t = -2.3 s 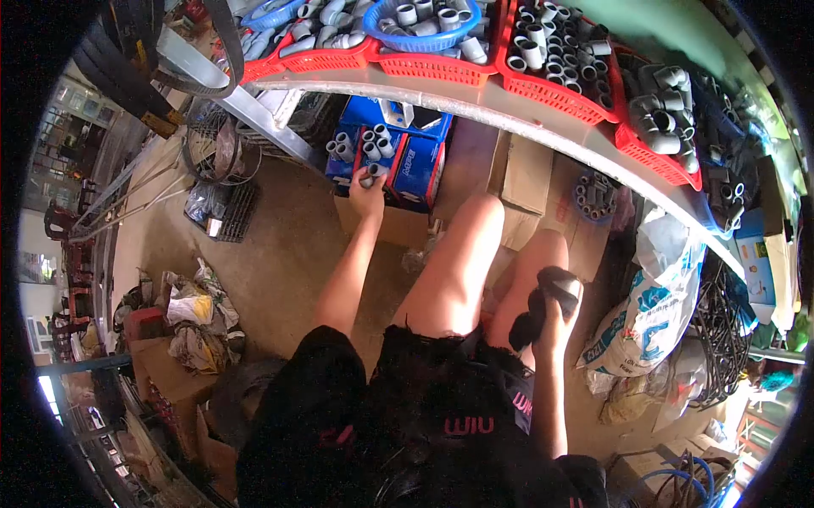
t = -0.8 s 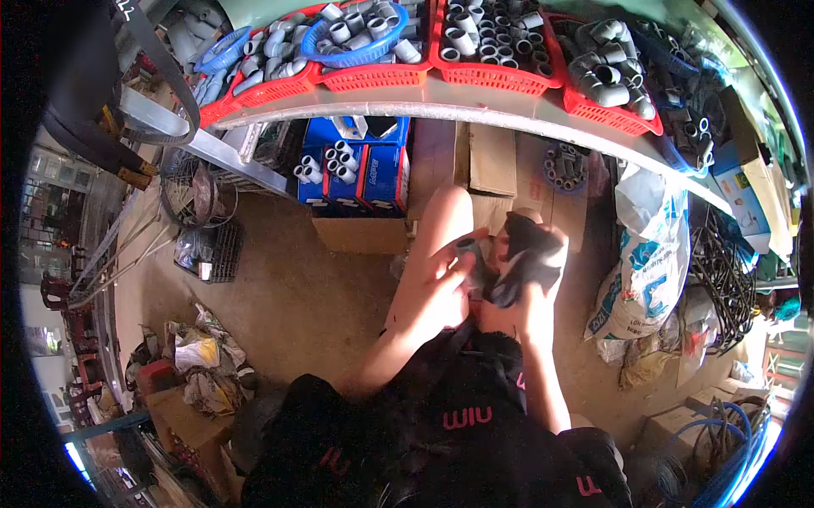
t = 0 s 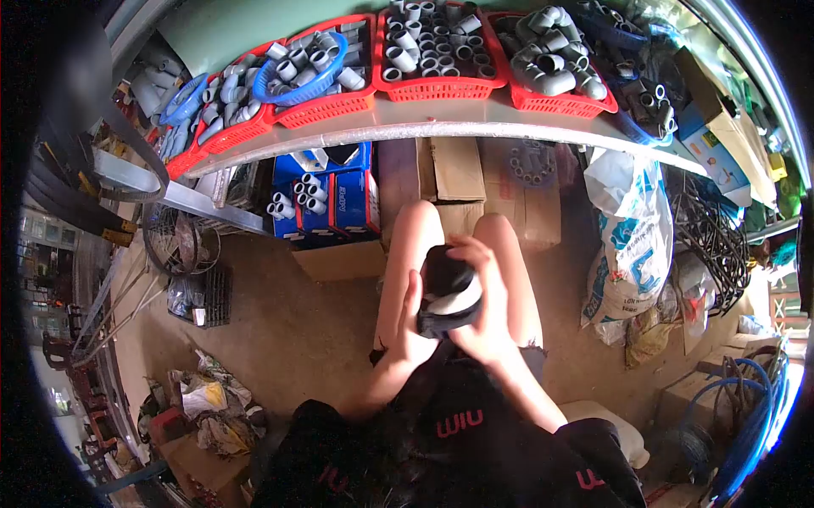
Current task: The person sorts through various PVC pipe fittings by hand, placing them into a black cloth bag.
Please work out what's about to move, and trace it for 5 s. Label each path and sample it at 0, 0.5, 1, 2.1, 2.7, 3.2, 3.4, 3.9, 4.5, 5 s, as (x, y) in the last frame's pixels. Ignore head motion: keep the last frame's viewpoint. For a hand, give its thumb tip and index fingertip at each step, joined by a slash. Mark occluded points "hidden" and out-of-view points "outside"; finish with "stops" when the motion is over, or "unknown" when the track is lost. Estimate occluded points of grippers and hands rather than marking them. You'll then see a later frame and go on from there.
black cloth: (449, 290) (511, 267) (462, 283) (468, 275) (509, 272) (512, 272) (510, 271) (510, 272) (513, 272) (491, 273)
grey PVC pipe fitting: (435, 290) (439, 306) hidden hidden (352, 252) (299, 216) (304, 213) stops
grey PVC pipe fitting: hidden hidden hidden hidden hidden (292, 70) (292, 70) (288, 70) (296, 74) (465, 297)
left hand: (401, 273)/(444, 257) (424, 284)/(448, 282) (435, 293)/(446, 263) (447, 293)/(455, 267) (345, 253)/(344, 241) (310, 213)/(298, 211) (312, 217)/(298, 215) (295, 76)/(277, 57) (290, 73)/(284, 67) (467, 314)/(452, 301)
right hand: (448, 293)/(467, 251) (504, 264)/(509, 241) (451, 285)/(480, 245) (462, 276)/(479, 246) (520, 266)/(514, 256) (522, 259)/(515, 257) (523, 259)/(514, 259) (523, 259)/(514, 257) (526, 263)/(508, 257) (490, 271)/(506, 246)

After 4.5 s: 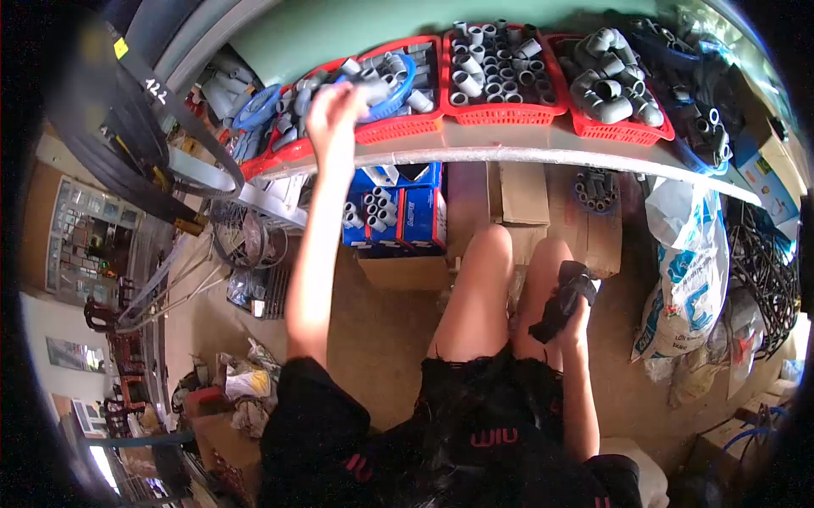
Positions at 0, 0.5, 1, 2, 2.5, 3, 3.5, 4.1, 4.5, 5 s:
black cloth: (566, 298) (541, 299) (509, 325) (550, 296) (493, 320) (548, 319) (531, 303) (505, 317) (526, 311) (510, 290)
grey PVC pipe fitting: (368, 93) (517, 319) (513, 324) (504, 335) (501, 336) (499, 337) (504, 336) (495, 324) (489, 316) (476, 331)
left hand: (361, 97)/(355, 90) (514, 335)/(501, 322) (497, 344)/(499, 325) (491, 317)/(518, 324) (451, 298)/(502, 292) (487, 306)/(507, 309) (493, 306)/(511, 310) (499, 315)/(511, 304) (456, 286)/(489, 298) (458, 306)/(471, 311)
right hand: (579, 291)/(563, 283) (540, 296)/(558, 274) (499, 338)/(520, 302) (540, 305)/(543, 286) (485, 330)/(498, 295) (528, 319)/(552, 290) (526, 310)/(551, 277) (491, 325)/(510, 293) (504, 317)/(529, 290) (508, 288)/(520, 262)

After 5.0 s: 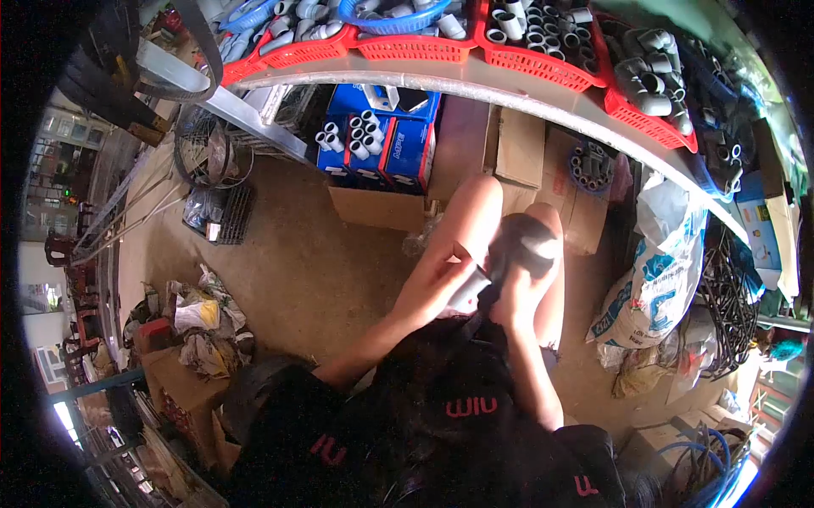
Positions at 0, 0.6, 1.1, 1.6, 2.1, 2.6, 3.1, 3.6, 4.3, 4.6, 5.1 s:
black cloth: (520, 251) (558, 260) (557, 258) (554, 253) (549, 250) (560, 259) (555, 255) (522, 336) (534, 333) (550, 295) (512, 293)
grey PVC pipe fitting: (468, 288) (318, 153) (326, 147) (327, 137) hidden hidden hidden (330, 138) stops
grey PVC pipe fitting: hidden (425, 3) (425, 3) (425, 3) (425, 3) outside (401, 25) (450, 124) (510, 294) (491, 286) hidden
left hand: (460, 259)/(471, 266) (327, 151)/(313, 149) (340, 145)/(316, 139) (343, 137)/(327, 126) (352, 56)/(318, 43) (431, 4)/outside (398, 37)/(385, 25) (507, 322)/(497, 309) (505, 313)/(511, 285) (468, 274)/(502, 268) (476, 273)/(488, 231)
right hand: (518, 250)/(536, 224) (567, 250)/(573, 243) (566, 246)/(572, 239) (562, 241)/(569, 235) (553, 242)/(570, 229) (569, 250)/(578, 239) (562, 250)/(568, 237) (503, 341)/(526, 311) (514, 329)/(544, 320) (557, 296)/(567, 267) (491, 289)/(509, 272)

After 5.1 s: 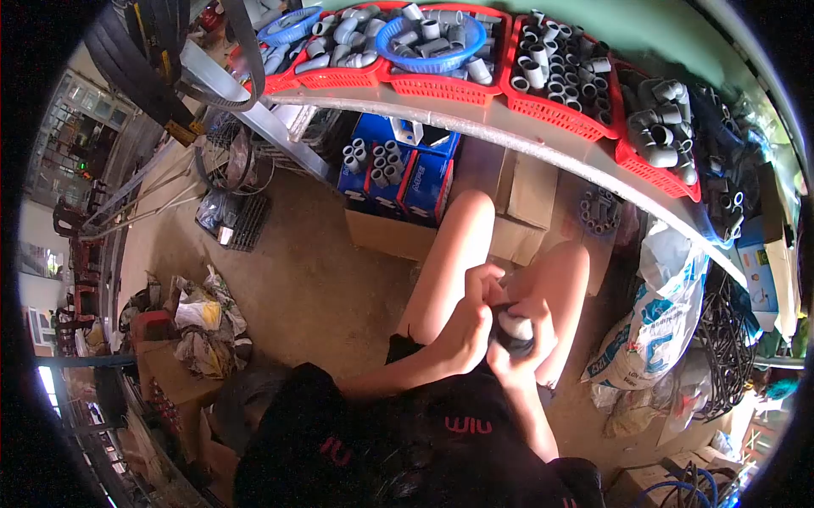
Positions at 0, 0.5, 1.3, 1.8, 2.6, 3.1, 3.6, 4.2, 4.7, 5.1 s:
black cloth: (513, 329) (512, 310) (563, 309) (568, 304) (572, 303) (567, 269) (570, 304) (591, 290) (547, 292) (534, 297)
grey PVC pipe fitting: hidden hidden hidden (413, 11) (408, 12) hidden hidden (537, 318) (527, 310) (520, 304)
left hand: (483, 308)/(496, 271) (488, 281)/(513, 269) (345, 172)/(334, 165) (365, 129)/(336, 114) (405, 14)/(403, 4) (530, 287)/(529, 272) (523, 296)/(526, 265) (512, 315)/(534, 287) (501, 279)/(527, 285) (509, 273)/(526, 269)
right hand: (495, 324)/(512, 309) (513, 308)/(517, 290) (585, 294)/(575, 285) (597, 291)/(583, 276) (595, 287)/(584, 277) (559, 267)/(585, 248) (567, 318)/(586, 279) (587, 287)/(608, 268) (547, 285)/(570, 265) (524, 305)/(554, 274)

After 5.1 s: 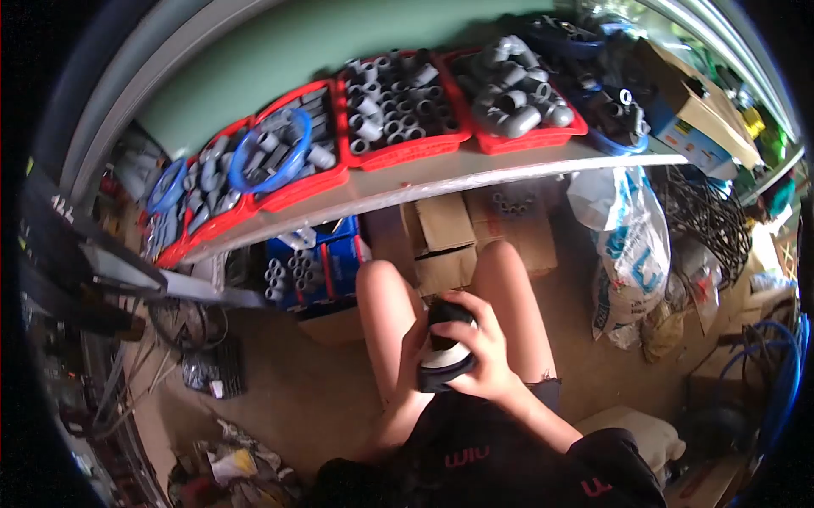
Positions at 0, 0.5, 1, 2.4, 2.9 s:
black cloth: (445, 344) (485, 318) (486, 310) (511, 300) (515, 296)
grey PVC pipe fitting: (449, 348) (439, 345) (439, 356) (281, 293) (276, 293)
left hand: (429, 325)/(444, 311) (415, 328)/(439, 324) (426, 339)/(430, 340) (288, 291)/(272, 296) (250, 178)/(228, 165)
right hand: (444, 354)/(450, 317) (477, 329)/(491, 285) (488, 306)/(499, 279) (524, 276)/(512, 265) (531, 273)/(515, 262)

